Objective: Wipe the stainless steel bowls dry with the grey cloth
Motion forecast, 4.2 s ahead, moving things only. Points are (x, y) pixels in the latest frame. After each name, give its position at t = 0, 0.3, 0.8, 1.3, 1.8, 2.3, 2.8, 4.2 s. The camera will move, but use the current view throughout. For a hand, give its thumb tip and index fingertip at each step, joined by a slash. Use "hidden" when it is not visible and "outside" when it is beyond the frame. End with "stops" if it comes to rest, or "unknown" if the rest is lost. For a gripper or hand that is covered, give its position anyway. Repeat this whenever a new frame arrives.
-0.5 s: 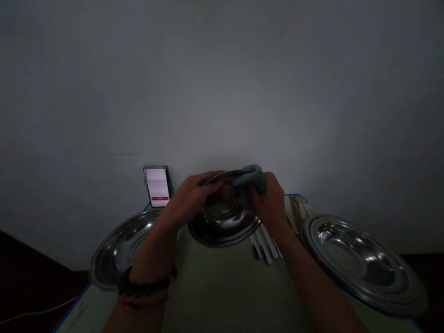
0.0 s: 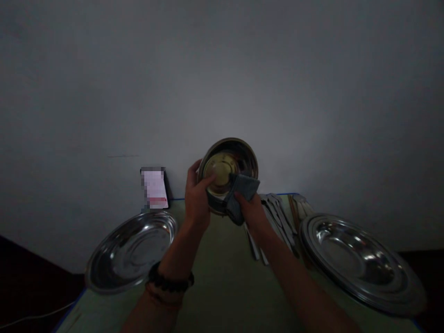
small stainless steel bowl: (228, 175) (222, 217) (225, 231) (225, 173) (218, 206) (223, 203) (221, 174) (219, 188)
grey cloth: (241, 194) (242, 187) (242, 185) (247, 187) (247, 181) (266, 176) (248, 188) (248, 188)
left hand: (213, 173)/(204, 160) (211, 179)/(213, 171) (232, 188)/(232, 192) (193, 156)/(197, 150) (211, 182)/(215, 184) (223, 182)/(225, 164) (202, 166)/(200, 152) (202, 177)/(205, 181)
right hand: (236, 191)/(239, 186) (244, 192)/(244, 190) (238, 190)/(245, 189) (241, 181)/(240, 186) (245, 187)/(248, 188) (252, 176)/(259, 180) (240, 181)/(242, 178) (241, 190)/(244, 184)

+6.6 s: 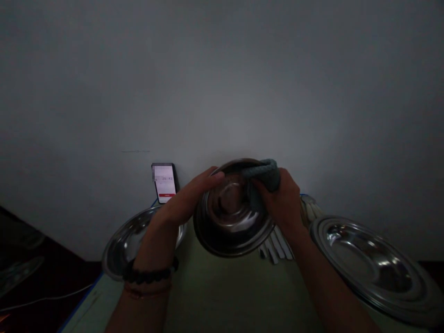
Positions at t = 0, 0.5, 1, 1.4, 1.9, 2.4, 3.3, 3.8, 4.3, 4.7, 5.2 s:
small stainless steel bowl: (234, 208) (233, 165) (231, 201) (248, 168) (251, 169) (259, 190) (268, 190) (261, 187) (253, 184) (251, 181) (229, 167)
grey cloth: (262, 178) (250, 187) (262, 175) (258, 184) (265, 175) (286, 176) (248, 189) (223, 198) (275, 169) (231, 186) (238, 191)
left hand: (227, 176)/(237, 172) (207, 160)/(215, 150) unknown
right hand: (253, 178)/(266, 178) (241, 184)/(252, 179) (257, 177)/(266, 175) (249, 182)/(259, 179) (253, 181)/(264, 182) (263, 175)/(264, 164) unknown

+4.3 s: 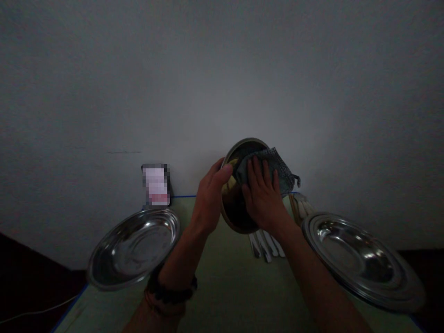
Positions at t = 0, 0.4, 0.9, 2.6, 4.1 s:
small stainless steel bowl: (246, 184) (243, 181) (220, 167) (222, 182) (226, 200)
grey cloth: (267, 168) (223, 187) (231, 191) (248, 180) (267, 187)
left hand: (227, 164)/(239, 163) (209, 159)/(215, 171) (182, 149)/(199, 150) (192, 156)/(193, 151) (200, 162)/(200, 183)
right hand: (244, 185)/(247, 162) (211, 219)/(202, 180) (232, 210)/(212, 201) (242, 191)/(243, 198) (255, 179)/(243, 177)

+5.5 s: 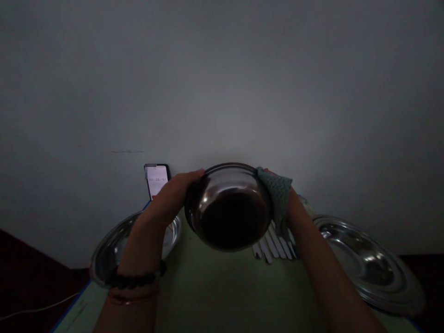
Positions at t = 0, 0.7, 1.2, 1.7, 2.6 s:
small stainless steel bowl: (230, 206) (219, 227) (223, 188) (234, 221) (234, 185)
grey cloth: (277, 196) (254, 222) (271, 202) (273, 212) (277, 196)
left hand: (207, 172)/(208, 185) (226, 188)/(216, 206) (187, 158)/(192, 168) (226, 183)/(229, 198) (198, 161)/(202, 172)
right hand: (255, 180)/(250, 183) (232, 193)/(237, 201) (259, 171)/(258, 184) (251, 182)/(255, 193) (264, 175)/(260, 183)

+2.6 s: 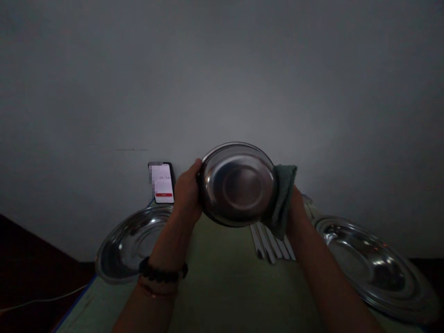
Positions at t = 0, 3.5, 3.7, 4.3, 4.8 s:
small stainless steel bowl: (238, 184) (255, 152) (254, 152) (245, 193) (232, 180)
grey cloth: (282, 196) (273, 172) (269, 165) (263, 174) (274, 172)
left hand: (201, 159)/(205, 171) (261, 182)/(268, 181) (260, 177)/(268, 186) (245, 169)/(235, 205) (190, 148)/(206, 166)
right hand: (269, 174)/(264, 182) (272, 176)/(275, 157) (267, 178)/(279, 147) (270, 176)/(268, 141) (281, 169)/(268, 151)

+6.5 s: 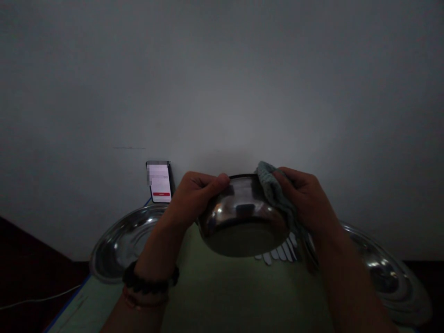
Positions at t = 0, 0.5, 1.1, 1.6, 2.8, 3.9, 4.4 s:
small stainless steel bowl: (243, 215) (247, 201) (238, 201) (237, 201) (233, 185) (240, 183) (232, 184)
grey cloth: (279, 199) (292, 192) (281, 191) (285, 195) (284, 192) (285, 191) (274, 192)
left hand: (231, 176)/(221, 203) (220, 167)/(220, 184) (211, 159)/(214, 176) (209, 161)/(210, 176) (196, 155)/(205, 167) (206, 163)/(211, 168) (197, 160)/(203, 167)
right hand: (268, 173)/(266, 191) (278, 168)/(272, 181) (275, 163)/(262, 176) (273, 167)/(269, 182) (281, 163)/(263, 176) (276, 169)/(260, 174) (275, 170)/(258, 171)

